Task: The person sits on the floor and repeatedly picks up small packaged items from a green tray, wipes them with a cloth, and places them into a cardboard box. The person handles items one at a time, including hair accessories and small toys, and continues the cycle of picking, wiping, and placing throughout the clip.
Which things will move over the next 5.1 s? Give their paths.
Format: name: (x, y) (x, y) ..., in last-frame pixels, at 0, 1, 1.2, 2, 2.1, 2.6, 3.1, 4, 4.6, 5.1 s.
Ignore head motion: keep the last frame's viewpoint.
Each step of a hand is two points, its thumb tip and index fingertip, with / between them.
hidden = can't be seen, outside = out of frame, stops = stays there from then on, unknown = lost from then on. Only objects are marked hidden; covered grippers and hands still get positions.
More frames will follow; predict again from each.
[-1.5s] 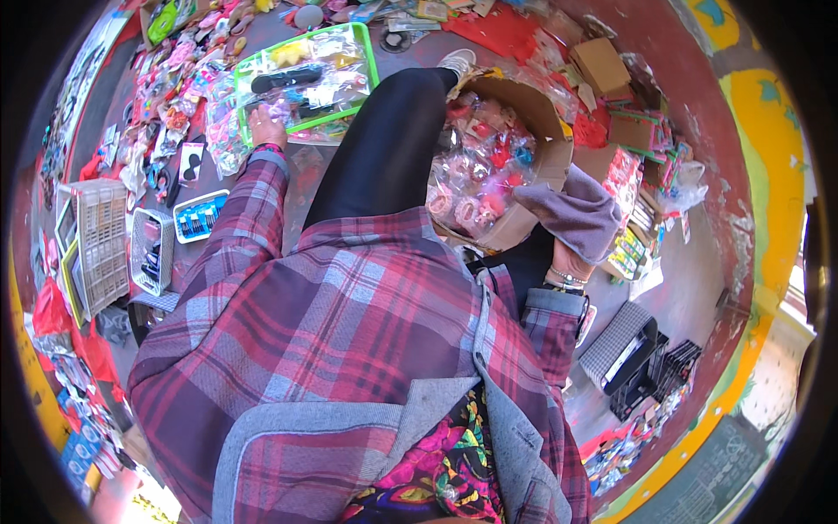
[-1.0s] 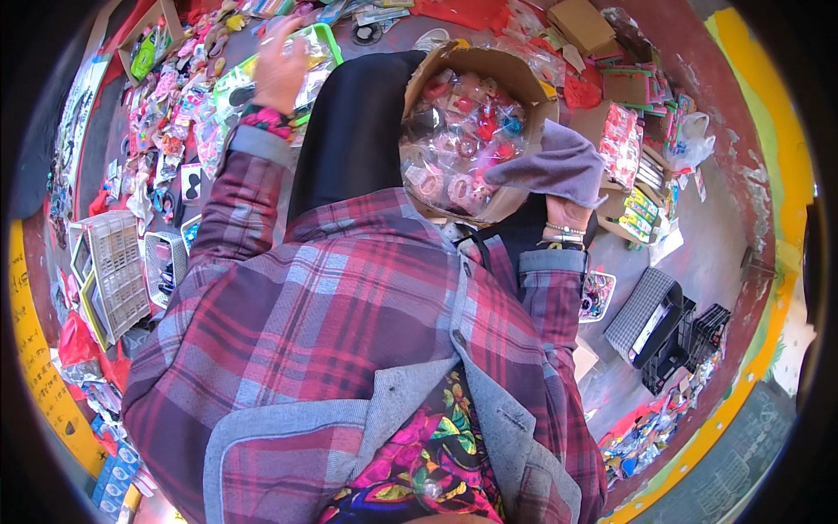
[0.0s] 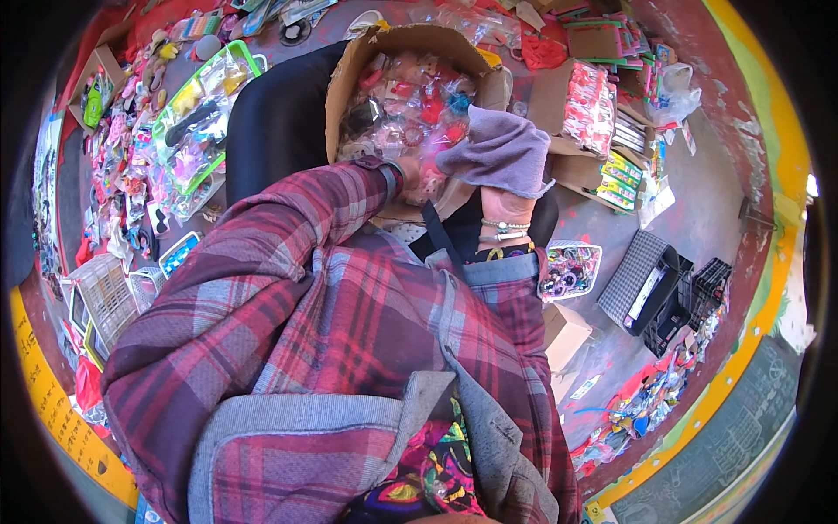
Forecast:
purple wiping cloth: (500, 152) (429, 149) (432, 147) (468, 164) (449, 167) (392, 158) (451, 136) (447, 160) (456, 152) (447, 156)
packet of pink pig hair clips: (429, 176) (388, 132) (377, 147) (363, 183) (370, 176) (321, 146) (378, 197) (169, 126) (233, 91) (240, 96)
left hand: (424, 181)/(423, 178) (398, 111)/(434, 115) (393, 121)/(445, 132) (348, 137)/(392, 129) (357, 134)/(394, 119) (338, 126)/(397, 118) (395, 180)/(428, 155) (158, 121)/(174, 102) (261, 83)/(231, 79) (256, 104)/(250, 84)
right hand: (540, 151)/(518, 127) (396, 162)/(405, 134) (399, 156)/(416, 122) (488, 122)/(449, 102) (471, 127)/(424, 95) (357, 186)/(363, 156) (423, 121)/(432, 96) (428, 164)/(439, 132) (459, 153)/(466, 126) (422, 169)/(439, 126)

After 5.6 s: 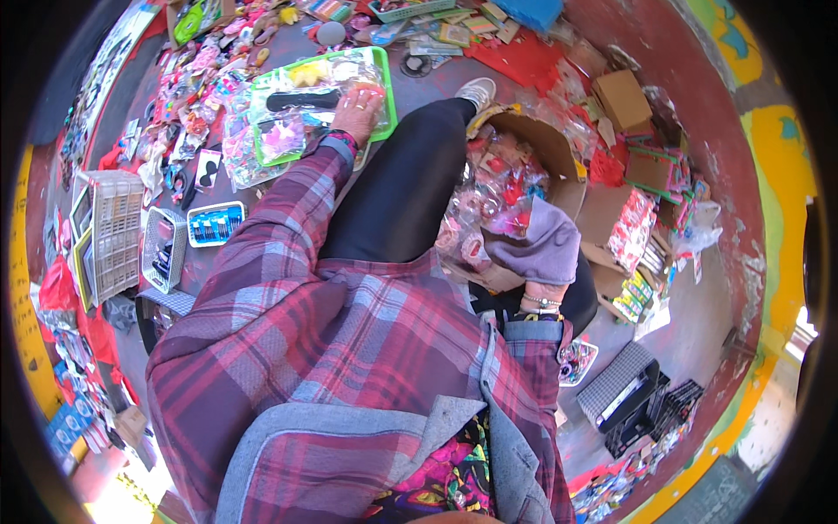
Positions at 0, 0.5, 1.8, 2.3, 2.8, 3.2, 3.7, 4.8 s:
purple wiping cloth: (541, 244) (598, 272) (596, 268) (528, 237) (584, 239) (529, 270) (543, 269) (537, 236)
clear packet of pale hair ties: (474, 249) (474, 249) (538, 200) (518, 215) (527, 270) (536, 238) (548, 217) (276, 84)
left hand: (375, 114)/(379, 95) (486, 77)/(492, 65) (524, 197)/(541, 189) (526, 208)/(558, 229) (523, 254)/(549, 236) (525, 235)/(538, 202) (533, 239)/(558, 255) (265, 82)/(268, 81)
right hand: (517, 247)/(551, 221) (605, 268)/(619, 249) (626, 265)/(617, 240) (496, 243)/(512, 222) (598, 219)/(583, 212) (547, 240)/(548, 207) (520, 237)/(540, 205) (564, 235)/(552, 215)

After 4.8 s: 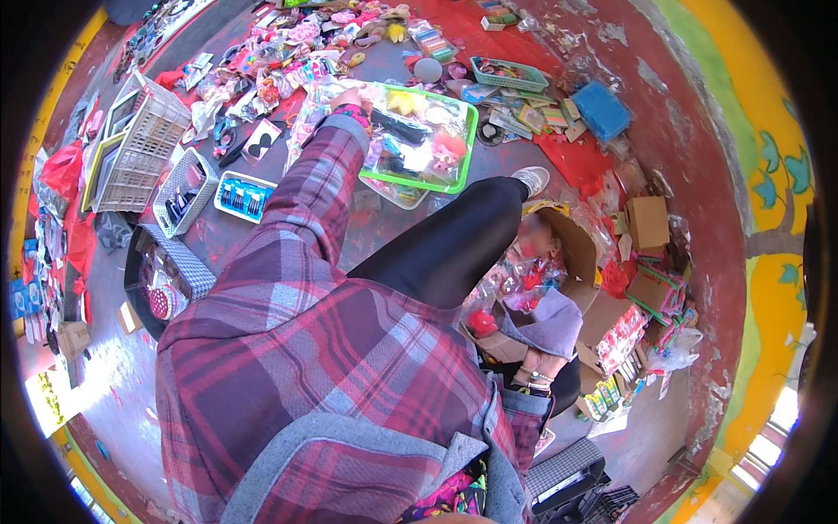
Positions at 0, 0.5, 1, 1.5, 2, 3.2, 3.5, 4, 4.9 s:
purple wiping cloth: (550, 324) (548, 321) (545, 321) (544, 315) (589, 350) (590, 348) (589, 347) (584, 345) (574, 352)
clear packet of pale hair ties: (367, 96) (371, 96) (371, 98) (365, 103) (406, 100) hidden hidden hidden hidden
clear packet with red bow: hidden hidden hidden hidden (535, 271) (535, 271) (540, 271) (548, 265) (572, 320)
left hand: (358, 88)/(360, 89) (355, 92)/(363, 97) (393, 110)/(386, 98) (386, 115)/(381, 104) (408, 84)/(407, 70) (523, 252)/(517, 250) (538, 258)/(535, 258) (527, 264)/(529, 260) (539, 273)/(543, 271)
right hand: (573, 329)/(567, 310) (573, 325)/(567, 305) (569, 324)/(563, 306) (569, 321)/(564, 304) (606, 351)/(608, 324) (609, 359)/(613, 337) (608, 360)/(611, 338) (601, 354)/(604, 335) (581, 346)/(586, 336)

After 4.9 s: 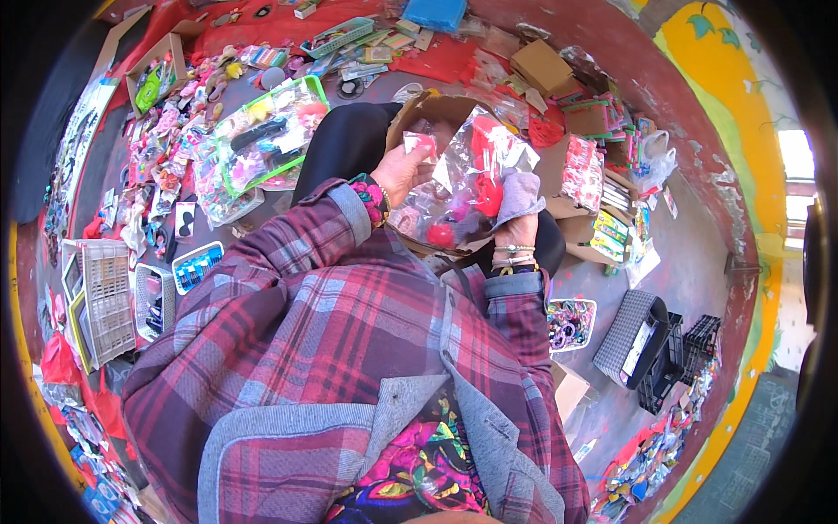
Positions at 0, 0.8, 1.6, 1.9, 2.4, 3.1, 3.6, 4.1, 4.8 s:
purple wiping cloth: (519, 194) (448, 173) (469, 159) (491, 144) (470, 169) (494, 185) (481, 186) (389, 174) (427, 181)
clear packet with red bow: (484, 162) (443, 121) (444, 152) (447, 185) (427, 121) (440, 149) (432, 151) (322, 133) (222, 129)
left hand: (428, 148)/(433, 145) (433, 116)/(464, 119) (454, 152)/(486, 161) (450, 155)/(481, 165) (432, 117)/(453, 106) (421, 120)/(469, 131) (403, 126)/(439, 135) (298, 128)/(353, 109) (247, 122)/(227, 112)
right hand: (519, 183)/(519, 173) (436, 194)/(440, 174) (448, 180)/(461, 146) (479, 149)/(487, 134) (461, 185)/(448, 168) (520, 173)/(487, 157) (496, 173)/(487, 160) (390, 196)/(385, 172) (439, 158)/(434, 149)

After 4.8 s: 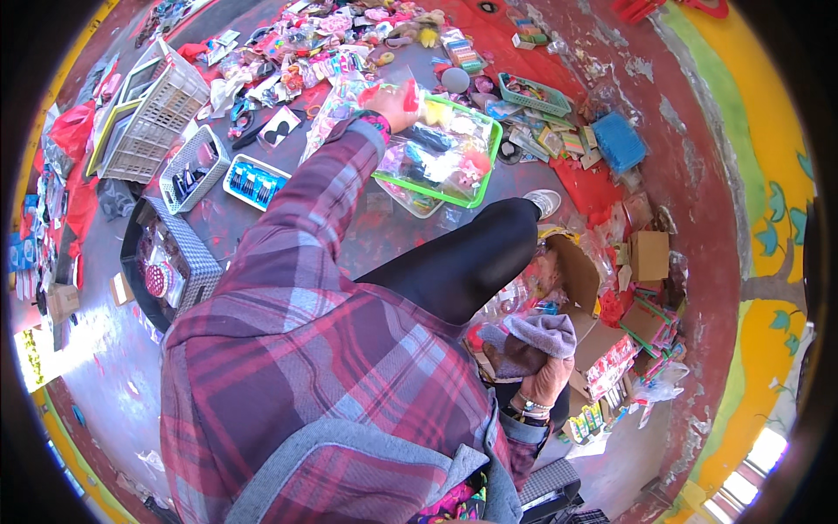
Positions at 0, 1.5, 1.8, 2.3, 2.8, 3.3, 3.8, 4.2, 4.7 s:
purple wiping cloth: (530, 341) (592, 393) (602, 400) (597, 386) (592, 382) (542, 382) (563, 370) (552, 365) (540, 364)
small card with red hair clip: hidden hidden (493, 295) (501, 298) (578, 331) (551, 316) (557, 350) (551, 361) (551, 310)
left hand: (416, 112)/(406, 83) (519, 289)/(516, 277) (499, 281)/(500, 274) (492, 304)/(495, 294) (569, 331)/(581, 328) (563, 296)/(577, 307) (570, 317)/(581, 328) (561, 350)/(571, 361) (548, 268)/(567, 288)
right hand: (554, 336)/(555, 321) (614, 381)/(611, 383) (617, 387)/(615, 385) (618, 377)/(615, 377) (596, 361)/(596, 365) (527, 359)/(582, 337) (556, 351)/(585, 337) (568, 352)/(579, 339) (569, 352)/(564, 343)

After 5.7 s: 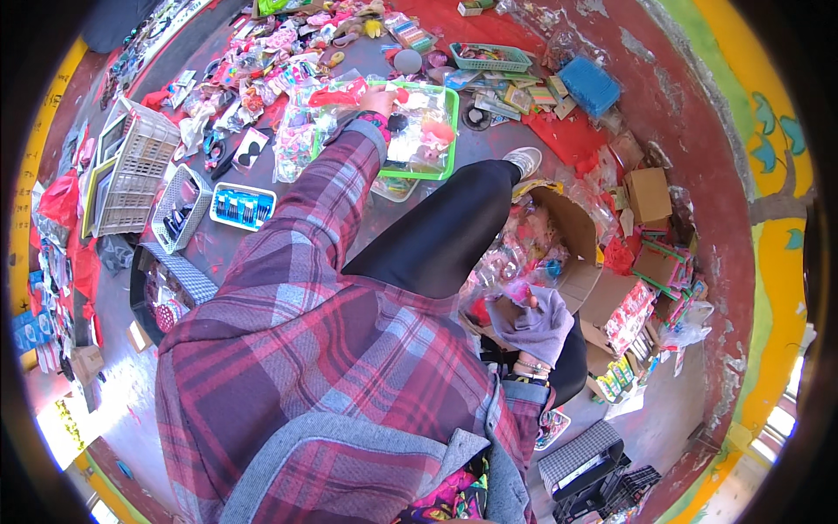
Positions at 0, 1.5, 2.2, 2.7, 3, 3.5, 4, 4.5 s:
purple wiping cloth: (533, 322) (591, 338) (580, 336) (583, 354) (575, 325) (576, 366) (570, 330) (583, 329)
small card with red hair clip: (398, 96) (478, 133) hidden hidden hidden hidden hidden hidden
clear packet with pink scrunchie: hidden (503, 255) (528, 253) (555, 266) (589, 295) (572, 341) (576, 314) (554, 337)
left hand: (396, 92)/(390, 87) (497, 277)/(492, 265) (544, 246)/(545, 248) (554, 271)/(562, 267) (587, 320)/(599, 314) (580, 321)/(595, 320) (583, 311)/(596, 320) (570, 358)/(585, 324)
right hand: (547, 306)/(544, 296) (577, 322)/(597, 315) (598, 328)/(597, 323) (587, 326)/(597, 315) (582, 314)/(594, 289) (570, 327)/(590, 312) (571, 320)/(581, 296) (596, 314)/(593, 297)

